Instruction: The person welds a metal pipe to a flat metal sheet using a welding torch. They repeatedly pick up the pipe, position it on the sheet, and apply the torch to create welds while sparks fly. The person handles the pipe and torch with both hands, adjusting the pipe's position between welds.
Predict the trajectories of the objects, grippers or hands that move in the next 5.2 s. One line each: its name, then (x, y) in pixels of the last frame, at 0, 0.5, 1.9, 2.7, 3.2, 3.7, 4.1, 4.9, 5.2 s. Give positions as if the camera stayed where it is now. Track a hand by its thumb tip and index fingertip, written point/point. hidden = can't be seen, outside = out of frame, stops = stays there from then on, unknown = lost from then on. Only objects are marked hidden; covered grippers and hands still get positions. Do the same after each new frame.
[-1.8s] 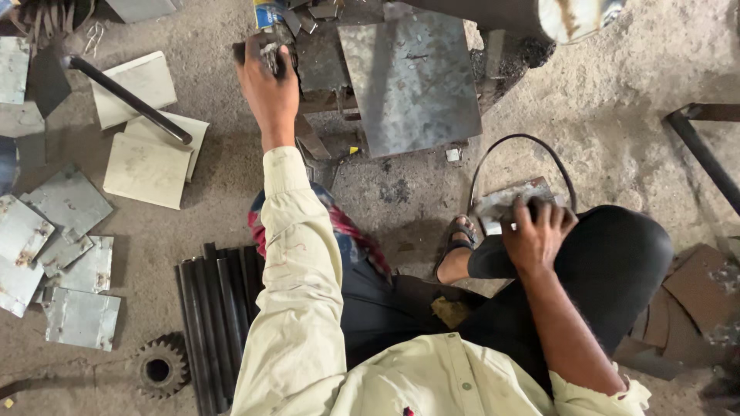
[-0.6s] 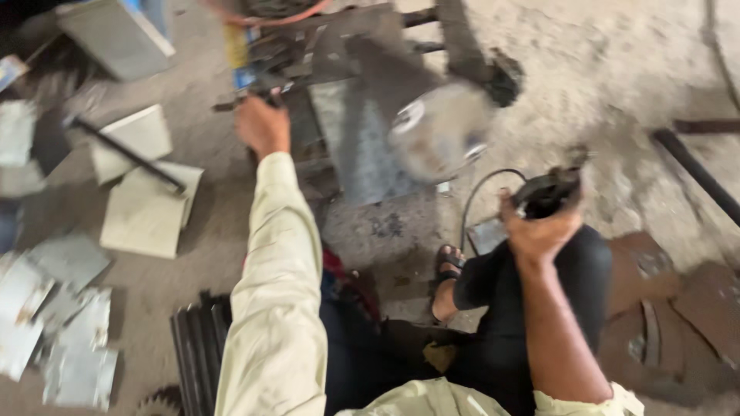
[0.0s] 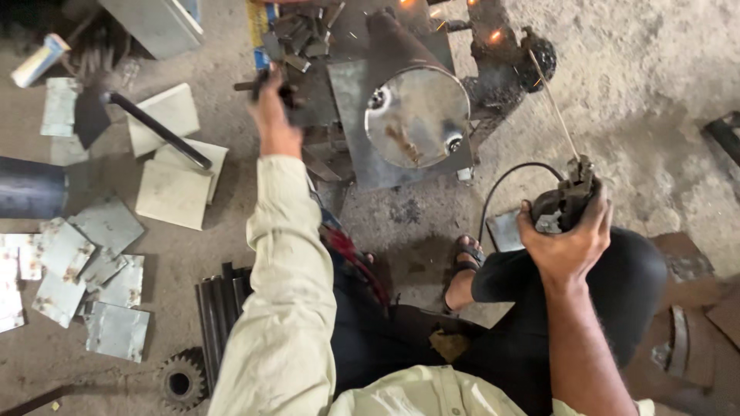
welding electrode holder: (569, 196) (655, 193) (515, 193) (511, 193) (495, 184) (478, 164) (494, 178) (489, 184) (493, 185)
small metal strip: (271, 79) (371, 100) (359, 56) (360, 54) (360, 54) (361, 56) (358, 58) (367, 64) (370, 66)
left hand: (277, 73)/(281, 74) (374, 104)/(371, 89) (376, 78)/(370, 84) (378, 78)/(370, 83) (377, 75)/(371, 85) (379, 74)/(372, 83) (366, 80)/(368, 78) (378, 60)/(366, 62) (376, 71)/(355, 73)
right hand: (527, 202)/(598, 180) (622, 193)/(647, 187) (514, 179)/(524, 174) (502, 182)/(517, 178) (468, 185)/(495, 175) (438, 169)/(492, 143) (458, 179)/(505, 163) (458, 185)/(488, 175) (459, 186)/(489, 175)

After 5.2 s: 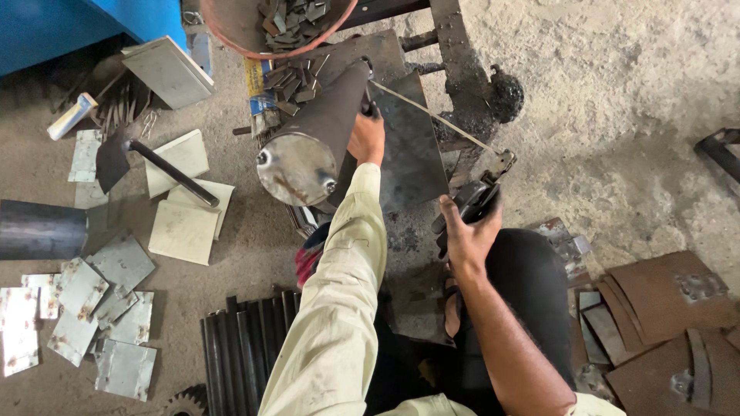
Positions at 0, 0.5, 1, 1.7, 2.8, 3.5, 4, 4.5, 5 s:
welding electrode holder: (476, 196) (479, 196) (478, 196) (479, 196) (492, 200) (493, 197) (485, 193) (489, 199) (478, 191)
left hand: (374, 103)/(356, 105) (373, 115)/(367, 112) (373, 110)/(365, 113) (374, 104)/(362, 110) (377, 100)/(363, 104) (381, 99)/(359, 89) (343, 169)/(309, 154) (337, 167)/(319, 168) (341, 168)/(320, 167)
right hand: (444, 198)/(473, 188) (446, 198)/(475, 186) (453, 194)/(473, 189) (447, 194)/(475, 184) (464, 194)/(491, 185) (465, 194)/(489, 192) (450, 201)/(495, 180) (455, 203)/(490, 187) (443, 202)/(488, 177)

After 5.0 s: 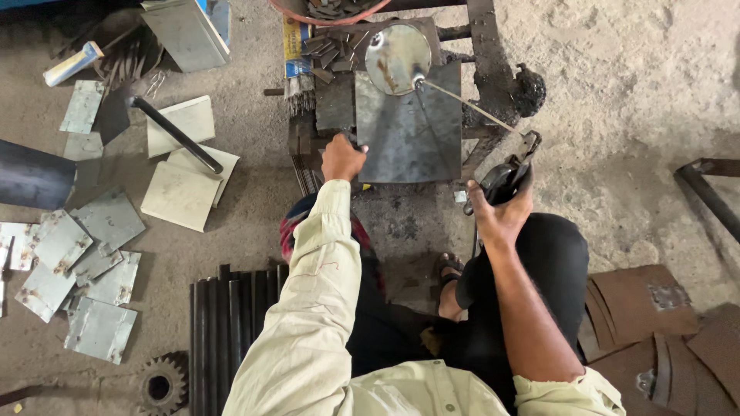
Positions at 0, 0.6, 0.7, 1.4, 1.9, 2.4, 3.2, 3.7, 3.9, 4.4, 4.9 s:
welding electrode holder: (506, 176) (500, 171) (504, 170) (453, 191) (515, 171) (514, 167) (518, 182) (510, 182) (507, 182) (503, 180) (501, 180)
right hand: (472, 184)/(517, 164) (470, 182)/(512, 159) (472, 181)/(506, 165) (439, 205)/(467, 165) (486, 177)/(509, 164) (482, 178)/(510, 162) (487, 190)/(522, 169) (478, 195)/(532, 163) (476, 192)/(523, 162) (470, 189)/(510, 164) (470, 192)/(514, 160)

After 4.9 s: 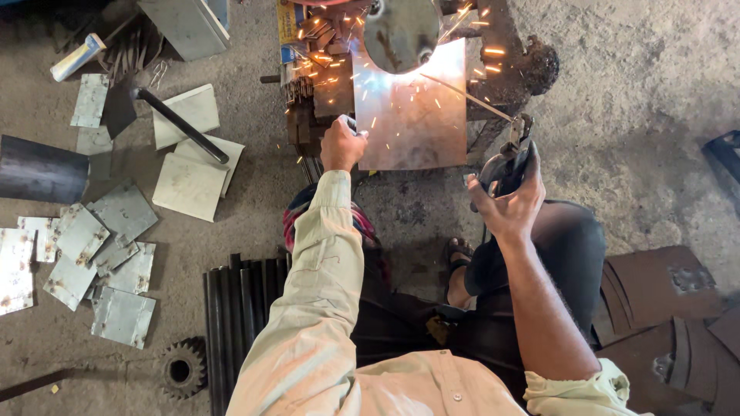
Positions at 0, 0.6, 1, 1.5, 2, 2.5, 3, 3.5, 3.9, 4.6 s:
welding electrode holder: (505, 165) (520, 165) (514, 166) (509, 163) (508, 166) (531, 173) (652, 293) (583, 321) (591, 318) (610, 309)
capped metal pipe: (401, 35) (401, 35) (401, 35) (401, 35) (401, 35) (401, 35) (401, 35) (489, 100) outside (578, 409)
dark grey metal sheet: (410, 110) (410, 110) (410, 110) (410, 110) (410, 110) (410, 110) (410, 110) (420, 133) (673, 46) (541, 377)
left hand: (367, 134)/(354, 130) (367, 139)/(348, 127) (367, 138)/(345, 129) (368, 140)/(354, 133) (369, 141)/(352, 131) (369, 136)/(355, 128) (346, 87)/(345, 81) (441, 55)/(447, 50) (676, 308)/outside (390, 197)/(397, 175)
right hand: (472, 179)/(518, 144) (497, 161)/(520, 148) (496, 160)/(518, 150) (490, 157)/(522, 139) (493, 160)/(519, 143) (523, 164)/(533, 161) (693, 300)/(665, 284) (603, 313)/(593, 312) (602, 364)/(586, 312) (560, 405)/(554, 401)

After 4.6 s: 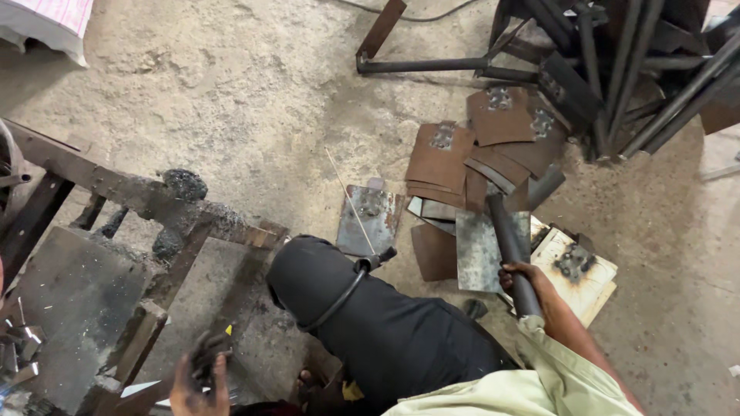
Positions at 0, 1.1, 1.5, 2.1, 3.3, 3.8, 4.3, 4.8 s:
capped metal pipe: (512, 257) (568, 116) hidden hidden hidden hidden hidden hidden
metal sheet with welded tab: (369, 220) (369, 220) (369, 220) (388, 201) (405, 221) (401, 217) (403, 225) (207, 286)
left hand: (218, 354)/(203, 335) (247, 354)/(241, 336) (252, 371)/(245, 357) outside outside outside outside/(254, 401) (241, 386)/(248, 368)
right hand: (506, 265)/(504, 266) (505, 185)/(513, 171) (470, 256)/(474, 254) (425, 240)/(426, 237) (463, 253)/(469, 256) (442, 247)/(438, 250) (444, 217)/(458, 209) (314, 237)/(310, 224)

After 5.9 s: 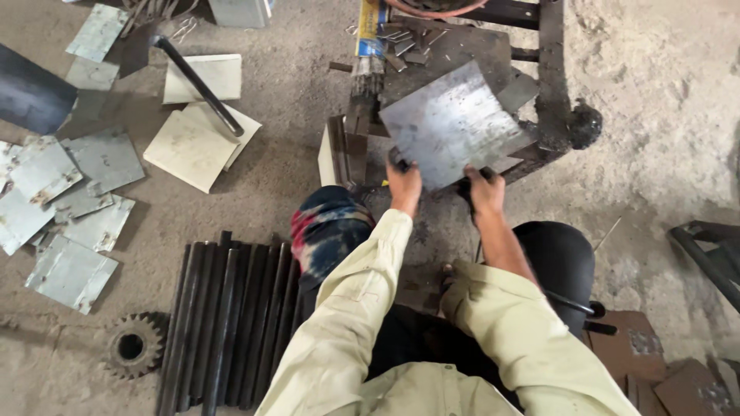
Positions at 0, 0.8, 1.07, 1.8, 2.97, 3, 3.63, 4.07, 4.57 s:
dark metal pipe: (221, 329) (221, 329) (221, 329) (254, 309) (275, 228) (275, 219) (292, 2) outside outside
left hand: (414, 164)/(400, 148) (261, 205)/(240, 198) (249, 252)/(222, 249) (278, 287)/(249, 279) (289, 236)/(267, 221) (289, 228)/(266, 212) (326, 57)/(304, 38) outside outside
right hand: (469, 167)/(469, 173) (354, 198)/(345, 200) (257, 227)/(254, 225) (270, 264)/(270, 245) (257, 250)/(252, 236) (258, 249)/(253, 237) (405, 251)/(403, 244) (434, 228)/(432, 217) (438, 216)/(435, 206)

